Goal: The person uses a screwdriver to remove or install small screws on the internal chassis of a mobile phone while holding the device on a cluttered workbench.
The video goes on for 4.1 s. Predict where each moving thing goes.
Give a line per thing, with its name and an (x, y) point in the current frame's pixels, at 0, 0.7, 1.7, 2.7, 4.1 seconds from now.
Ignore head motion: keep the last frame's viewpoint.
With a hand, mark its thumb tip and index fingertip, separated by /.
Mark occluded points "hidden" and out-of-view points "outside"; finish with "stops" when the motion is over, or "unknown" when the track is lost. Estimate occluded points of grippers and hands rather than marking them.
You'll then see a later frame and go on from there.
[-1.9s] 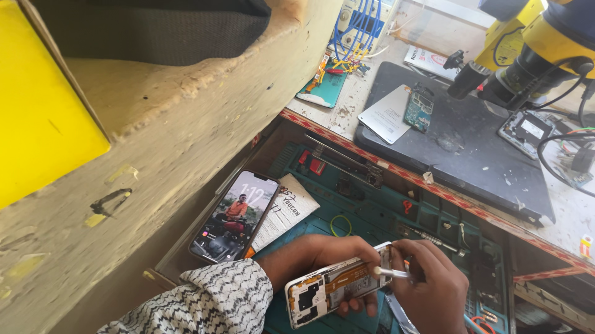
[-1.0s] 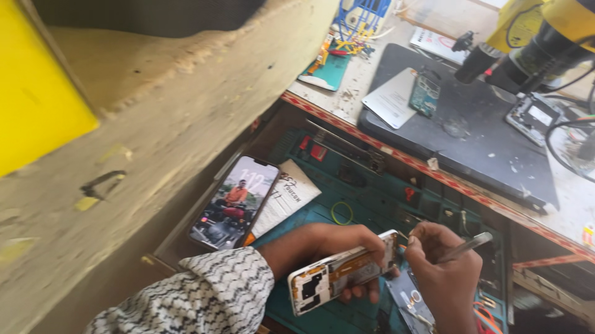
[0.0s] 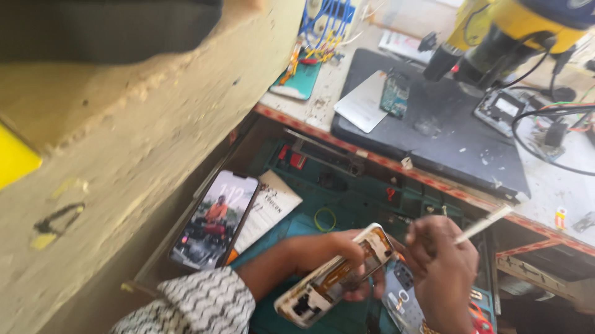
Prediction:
opened white phone chassis: (335, 276) (360, 244) (351, 245) (381, 224) (340, 234)
thin silver pry tool: (476, 228) (456, 276) (389, 269) hidden (418, 255)
left hand: (357, 267)/(399, 255) (354, 229)/(404, 198) (351, 236)/(385, 205) (348, 209)/(376, 127) (324, 168)/(374, 203)
right hand: (437, 216)/(421, 231) (419, 234)/(418, 218) (374, 227)/(372, 204) (431, 261)/(419, 235) (442, 271)/(440, 263)

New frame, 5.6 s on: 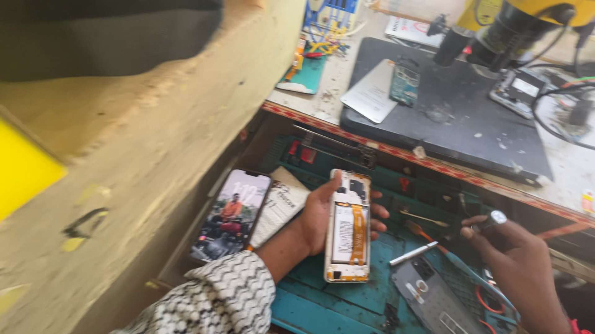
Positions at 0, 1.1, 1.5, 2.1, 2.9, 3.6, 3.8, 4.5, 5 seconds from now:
opened white phone chassis: (349, 226) (348, 226) (349, 227) (330, 183) (368, 262) (379, 263) (371, 259) (369, 270) (351, 252)
silver precision screwdriver: (479, 225) outside outside outside (410, 296) (422, 302) (414, 296) (407, 313) outside
left hand: (334, 170)/(376, 196) (338, 173)/(377, 184) (340, 174)/(376, 185) (326, 125)/(369, 145) (292, 195)/(270, 149) (281, 202)/(271, 161) (282, 195)/(271, 152) (355, 232)/(353, 206) (336, 196)/(368, 193)
right hand: (470, 232)/(472, 222) outside outside outside (382, 298)/(382, 274) (401, 301)/(388, 278) (394, 296)/(382, 275) (384, 316)/(373, 293) outside/(466, 331)

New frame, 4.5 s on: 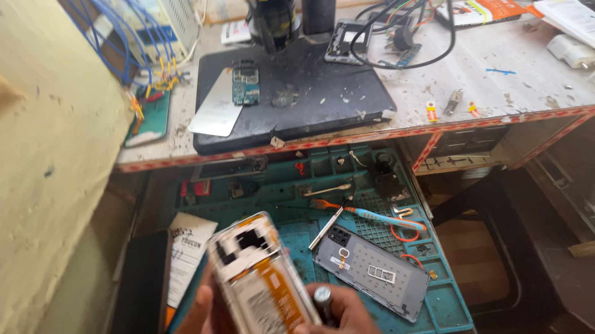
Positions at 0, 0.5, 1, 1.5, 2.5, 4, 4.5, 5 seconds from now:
opened white phone chassis: (264, 288) (227, 287) (220, 296) (223, 293) (221, 290) (244, 285) (243, 284) (237, 289)
silver precision screwdriver: (324, 304) (408, 306) (431, 306) (428, 291) (250, 227) (198, 230) (202, 220) (204, 231)
left hand: (210, 271)/(230, 230) (179, 244)/(230, 215) (159, 245)/(231, 220) (156, 240)/(232, 212) (169, 233)/(238, 218) (190, 230)/(241, 215) (193, 225)/(251, 238) (189, 231)/(237, 227)
right hand: (295, 324)/(290, 300) (437, 302)/(382, 290) (418, 299)/(423, 291) (439, 275)/(434, 265) (238, 226)/(241, 222) (193, 229)/(201, 214) (200, 223)/(211, 213) (201, 232)/(211, 218)

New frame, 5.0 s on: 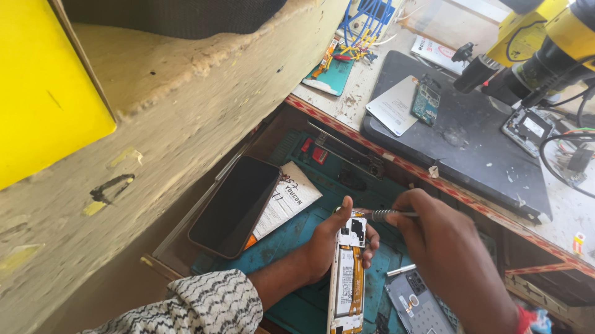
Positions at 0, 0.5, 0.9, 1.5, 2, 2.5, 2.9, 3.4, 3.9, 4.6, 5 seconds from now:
silver precision screwdriver: (390, 215) (387, 214) (410, 214) outside outside (453, 231) (436, 232) (431, 229) (431, 229) (409, 220) (396, 223)
left hand: (344, 196)/(373, 221) (341, 199)/(369, 223) (347, 198)/(379, 226) (345, 200)/(381, 217) (348, 203)/(383, 218) (329, 184)/(400, 215) (332, 188)/(399, 219) (336, 190)/(398, 219) (335, 190)/(396, 219) (332, 190)/(385, 218) (334, 191)/(381, 219)
right hand: (394, 215)/(401, 208) (385, 220)/(390, 207) (397, 213)/(388, 209) outside outside (449, 225)/(449, 218) (428, 224)/(429, 223) (428, 223)/(423, 222) (429, 223)/(424, 222) (408, 221)/(421, 207) (407, 219)/(426, 232)

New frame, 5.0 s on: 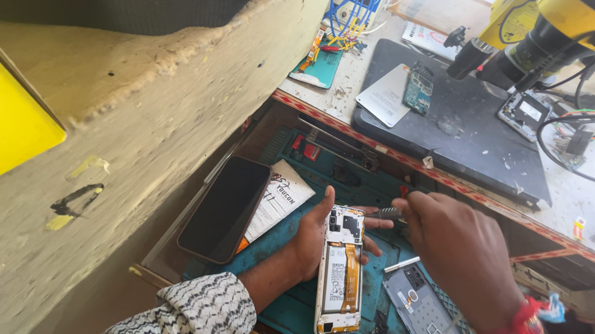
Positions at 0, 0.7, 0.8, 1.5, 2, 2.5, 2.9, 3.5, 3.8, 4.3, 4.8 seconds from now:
silver precision screwdriver: (390, 213) (380, 213) (383, 214) (384, 210) (410, 207) (488, 310) outside outside outside (407, 280) (382, 268)
left hand: (326, 183)/(377, 210) (328, 187)/(374, 215) (330, 187)/(375, 214) (332, 184)/(376, 211) (331, 188)/(373, 208) (337, 190)/(382, 211) (334, 192)/(377, 212) (333, 192)/(376, 213) (337, 195)/(377, 213) (329, 188)/(376, 213) (323, 186)/(369, 209)
right hand: (401, 208)/(421, 220) (389, 206)/(408, 214) (391, 210)/(401, 209) (389, 213)/(398, 210) (385, 209)/(395, 186) (500, 309)/(482, 299) outside outside outside (397, 277)/(391, 268) (371, 260)/(367, 246)

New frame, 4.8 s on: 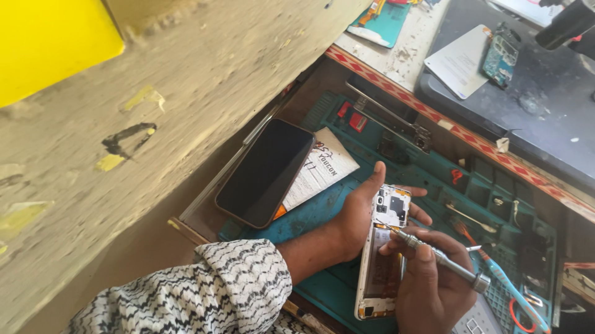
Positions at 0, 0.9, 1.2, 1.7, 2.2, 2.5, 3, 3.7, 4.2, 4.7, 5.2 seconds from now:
silver precision screwdriver: (439, 258) (437, 252) (490, 260) (513, 258) (511, 260) (515, 266) (515, 264) (520, 266) (516, 259) (513, 264) (514, 264)
left hand: (375, 161)/(423, 192) (377, 163)/(422, 194) (399, 183)/(429, 196) (401, 175)/(432, 191) (399, 175)/(430, 190) (399, 174)/(430, 191) (399, 175)/(428, 191) (401, 177)/(432, 191) stops
right hand: (426, 247)/(421, 232) (424, 244)/(417, 230) (486, 249)/(479, 238) (501, 239)/(492, 238) (500, 241)/(490, 241) (506, 245)/(496, 243) (507, 244)/(498, 244) (514, 247)/(499, 244) (514, 243)/(495, 241) (507, 250)/(495, 243) (510, 250)/(495, 243)

